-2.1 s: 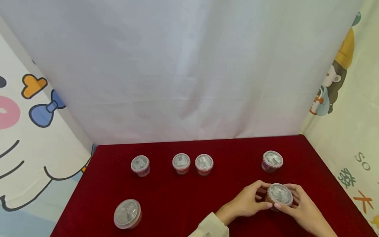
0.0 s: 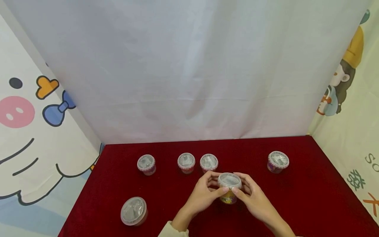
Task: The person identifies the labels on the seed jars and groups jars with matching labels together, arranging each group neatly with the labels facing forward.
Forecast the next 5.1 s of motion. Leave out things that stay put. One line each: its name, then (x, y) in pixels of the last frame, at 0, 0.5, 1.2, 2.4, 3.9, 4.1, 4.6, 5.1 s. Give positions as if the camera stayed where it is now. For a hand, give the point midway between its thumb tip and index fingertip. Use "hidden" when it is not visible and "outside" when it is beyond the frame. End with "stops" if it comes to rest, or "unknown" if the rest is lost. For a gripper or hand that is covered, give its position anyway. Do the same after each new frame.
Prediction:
seed jar with yellow label: (229, 186) (224, 189) (219, 191) (210, 192) (190, 196) (184, 198) (174, 204) (167, 209)
left hand: (222, 177) (217, 177) (212, 179) (204, 180) (184, 188) (179, 190) (170, 195) (164, 204)
right hand: (228, 176) (224, 177) (218, 179) (210, 179) (189, 186) (184, 188) (174, 194) (168, 200)

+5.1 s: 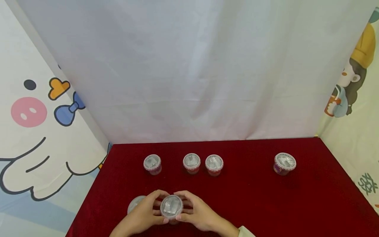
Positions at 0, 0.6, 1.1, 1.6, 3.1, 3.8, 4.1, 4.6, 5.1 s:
seed jar with yellow label: (172, 208) (167, 210) (165, 211) stops
left hand: (169, 203) (166, 205) (164, 207) (170, 205) (222, 182) (234, 176) (236, 175) (243, 173) (251, 172)
right hand: (173, 199) (168, 203) (166, 203) (167, 203) (227, 174) (244, 170) (249, 169) (259, 166) (271, 165)

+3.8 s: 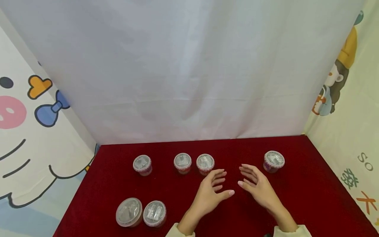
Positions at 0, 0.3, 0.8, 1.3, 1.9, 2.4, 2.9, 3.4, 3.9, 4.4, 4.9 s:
seed jar with purple label: (273, 162) (273, 162) (273, 162) (273, 162) (273, 162) (273, 162) (273, 162) (273, 162) (273, 163) (263, 166) (249, 171)
left hand: (225, 175) (227, 174) (234, 172) (241, 171) (249, 167) (255, 164) (259, 161) (263, 162) (259, 162) (248, 161) (238, 163)
right hand: (235, 169) (240, 168) (250, 165) (261, 163) (271, 160) (274, 160) (272, 159) (271, 159) (270, 160) (260, 161) (247, 164)

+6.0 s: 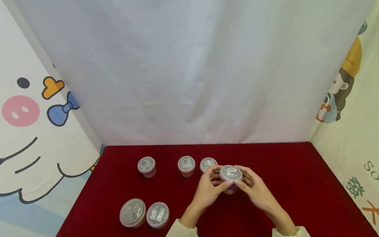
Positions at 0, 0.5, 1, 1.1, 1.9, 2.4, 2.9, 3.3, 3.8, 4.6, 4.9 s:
seed jar with purple label: (230, 178) (223, 183) (218, 182) (218, 183) (214, 184) (213, 184) (212, 184) (212, 185) (210, 186) (193, 179) (178, 172)
left hand: (223, 170) (217, 174) (211, 174) (210, 174) (206, 173) (206, 174) (205, 174) (204, 174) (204, 175) (186, 170) (172, 164)
right hand: (229, 170) (223, 173) (217, 172) (217, 172) (215, 172) (213, 172) (213, 172) (212, 172) (211, 172) (194, 168) (179, 161)

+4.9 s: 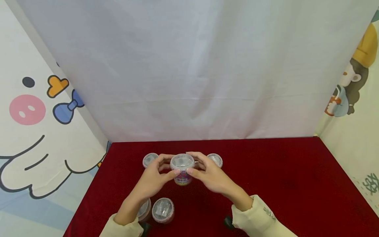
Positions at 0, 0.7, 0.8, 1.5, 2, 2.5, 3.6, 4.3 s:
seed jar with purple label: (182, 169) (161, 157) (160, 157) (163, 152) (166, 154) (166, 156) (169, 159) (169, 160)
left hand: (176, 160) (155, 152) (155, 151) (159, 148) (162, 150) (163, 152) (166, 154) (162, 153)
right hand: (183, 158) (162, 149) (162, 148) (163, 146) (165, 149) (165, 153) (168, 155) (178, 149)

